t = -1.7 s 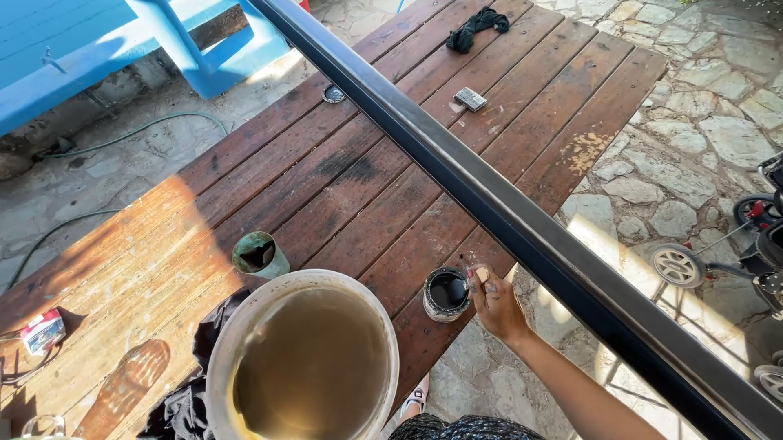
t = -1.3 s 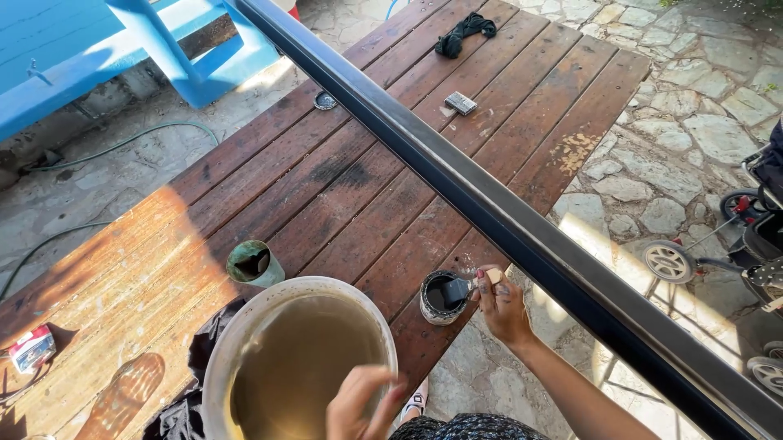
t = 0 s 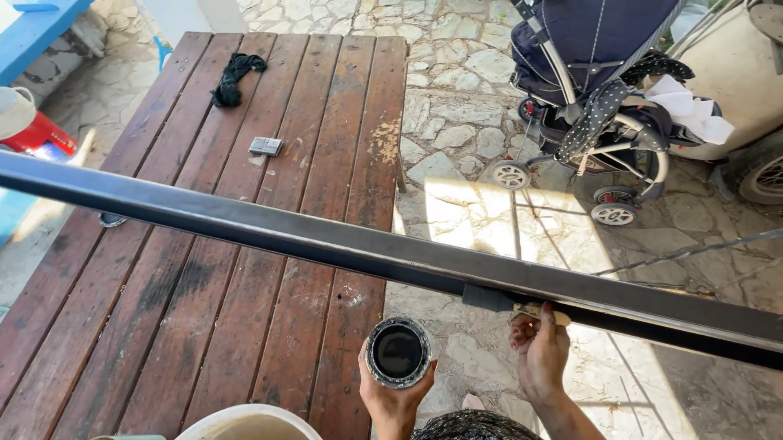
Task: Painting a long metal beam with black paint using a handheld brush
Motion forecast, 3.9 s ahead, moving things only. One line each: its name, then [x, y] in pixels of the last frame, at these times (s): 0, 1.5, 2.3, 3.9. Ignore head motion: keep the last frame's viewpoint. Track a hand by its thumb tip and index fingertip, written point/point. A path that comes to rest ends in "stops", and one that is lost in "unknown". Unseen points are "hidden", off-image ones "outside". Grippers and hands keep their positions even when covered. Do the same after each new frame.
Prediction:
small can of black paint: [398, 353] [404, 387] [420, 391] [474, 423]
paintbrush with pale wooden handle: [514, 306] [562, 309] [546, 308] [599, 316]
left hand: [433, 362]/[371, 336] [440, 403]/[377, 358] [459, 409]/[394, 363] [515, 435]/[440, 394]
right hand: [542, 309]/[525, 306] [577, 304]/[566, 310] [563, 301]/[547, 308] [631, 316]/[616, 314]

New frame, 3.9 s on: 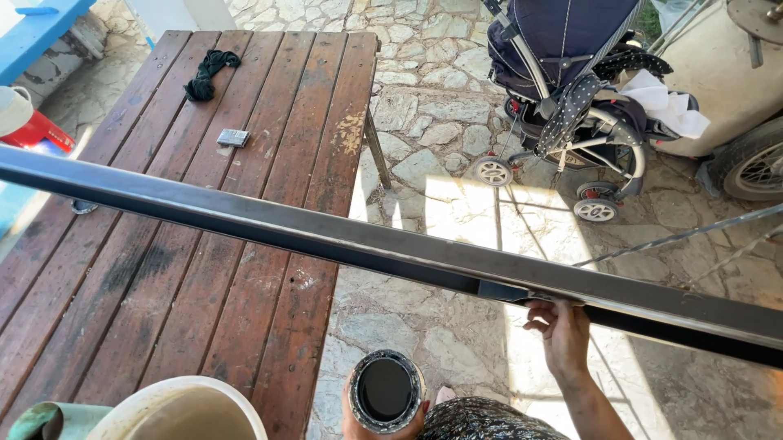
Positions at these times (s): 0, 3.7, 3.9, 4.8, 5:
small can of black paint: [385, 390] hidden hidden [434, 379] [449, 381]
paintbrush with pale wooden handle: [529, 296] [570, 302] [574, 323] [472, 369] [495, 371]
right hand: [557, 295]/[543, 293] [599, 310]/[589, 303] [595, 334]/[586, 330] [483, 363]/[474, 362] [518, 362]/[501, 360]

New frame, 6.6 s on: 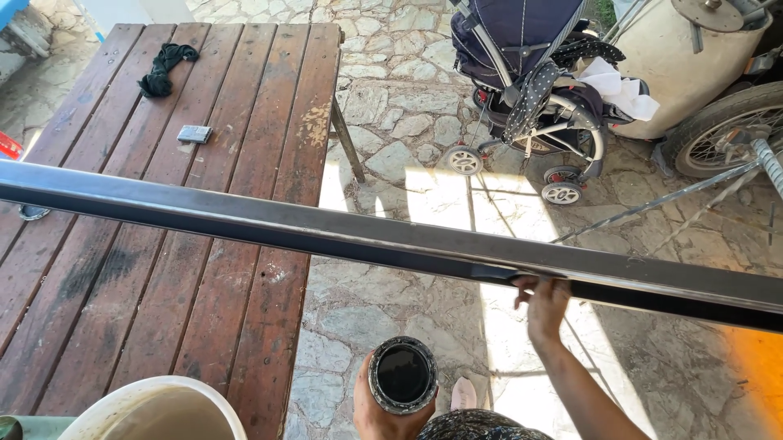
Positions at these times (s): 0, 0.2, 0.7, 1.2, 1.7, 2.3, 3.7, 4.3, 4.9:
small can of black paint: [403, 375] [402, 375] [395, 369] [392, 365] [393, 370] [398, 371] [500, 393] [469, 398] [472, 390]
paintbrush with pale wooden handle: [519, 276] [509, 275] [544, 284] [559, 286] [554, 285] [560, 286] [584, 293] [622, 298] [644, 319]
left hand: [435, 388]/[371, 354] [434, 389]/[370, 353] [425, 380]/[365, 342] [422, 379]/[367, 337] [426, 386]/[369, 342] [431, 391]/[372, 344] [536, 404]/[471, 363] [509, 414]/[444, 366] [510, 418]/[452, 358]
right hand: [543, 270]/[532, 277] [538, 273]/[527, 281] [563, 279]/[539, 289] [584, 282]/[570, 290] [579, 282]/[571, 286] [576, 281]/[558, 290] [603, 288]/[591, 296] [643, 299]/[626, 300] [674, 321]/[657, 327]

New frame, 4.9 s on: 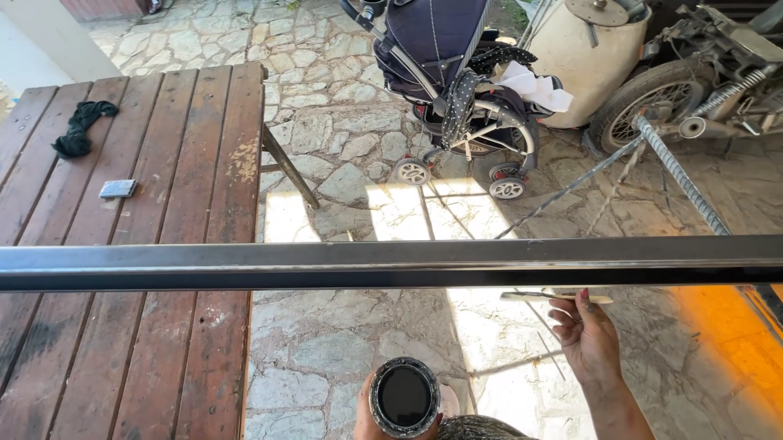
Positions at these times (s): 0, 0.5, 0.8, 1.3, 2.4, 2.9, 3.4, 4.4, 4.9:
small can of black paint: [404, 396] [397, 399] [391, 395] [395, 391] [416, 381] [436, 372] [464, 353] [467, 379] [484, 373]
paintbrush with pale wooden handle: [557, 296] [522, 278] [504, 279] [496, 281] [545, 284] [558, 281] [611, 315] [533, 349] [584, 330]
left hand: [442, 416]/[383, 368] [436, 412]/[376, 371] [432, 412]/[366, 374] [437, 407]/[372, 369] [452, 391]/[392, 357] [470, 378]/[412, 347] [488, 377]/[431, 328] [484, 409]/[434, 348] [501, 404]/[455, 343]
right hand: [580, 292]/[568, 301] [542, 277]/[531, 281] [524, 269]/[506, 286] [520, 275]/[502, 286] [563, 279]/[558, 290] [580, 275]/[562, 289] [644, 304]/[628, 308] [560, 334]/[542, 336] [614, 330]/[601, 338]

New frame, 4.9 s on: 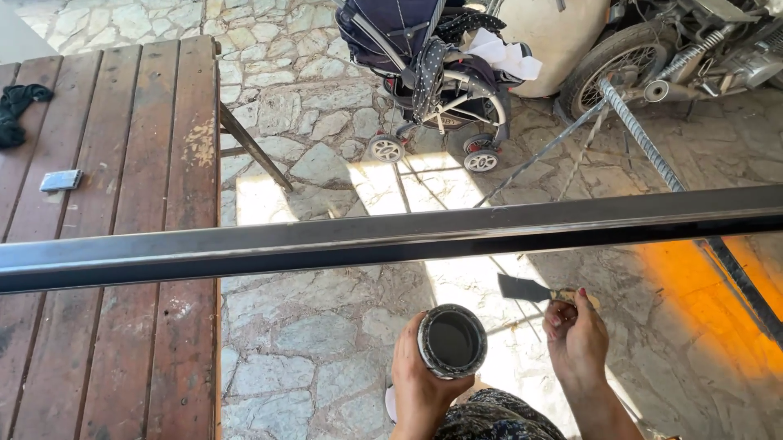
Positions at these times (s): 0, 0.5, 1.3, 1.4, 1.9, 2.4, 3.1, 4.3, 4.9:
small can of black paint: [451, 342] [446, 332] [448, 346] [444, 349] [445, 347] [458, 348] [465, 348] [467, 337] [484, 335]
paintbrush with pale wooden handle: [548, 293] [501, 245] [518, 244] [523, 244] [538, 243] [535, 245] [514, 241] [586, 260] [515, 311]
left hand: [469, 370]/[422, 315] [475, 349]/[410, 313] [477, 363]/[411, 327] [475, 363]/[407, 331] [473, 366]/[408, 328] [488, 369]/[425, 324] [494, 374]/[431, 324] [493, 362]/[432, 314] [507, 352]/[444, 312]
right hand: [576, 291]/[564, 299] [526, 240]/[515, 240] [533, 238]/[527, 242] [540, 238]/[532, 239] [553, 238]/[543, 243] [552, 238]/[542, 248] [534, 236]/[519, 247] [615, 258]/[598, 255] [528, 302]/[513, 302]

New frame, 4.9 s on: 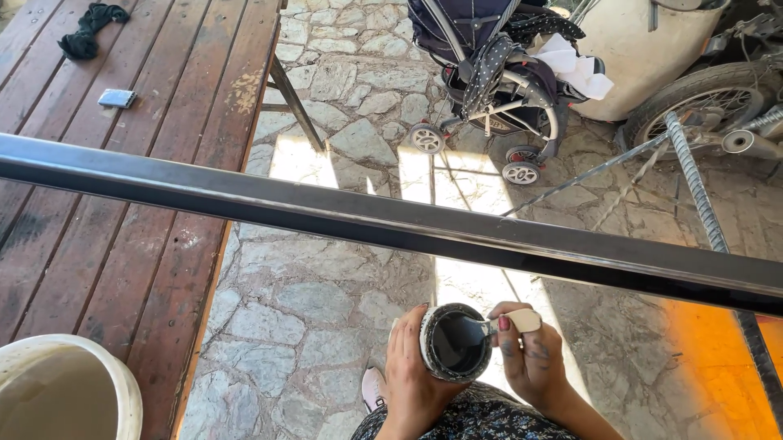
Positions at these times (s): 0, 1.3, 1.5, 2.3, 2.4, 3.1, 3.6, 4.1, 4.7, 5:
small can of black paint: [455, 342] [450, 334] [444, 337] [440, 343] [441, 343] [436, 345] [442, 346] stops
paintbrush with pale wooden handle: [492, 326] [558, 268] [556, 268] [547, 267] [547, 265] [615, 280] [630, 288] [619, 292] [573, 268] [617, 279]
right hand: [506, 321]/[493, 317] [583, 269]/[569, 274] [577, 265]/[561, 271] [569, 266]/[560, 266] [573, 263]/[550, 271] [632, 277]/[610, 287] [648, 290]/[626, 292] [657, 288]/[625, 301] [599, 267]/[578, 274] [641, 279]/[630, 280]

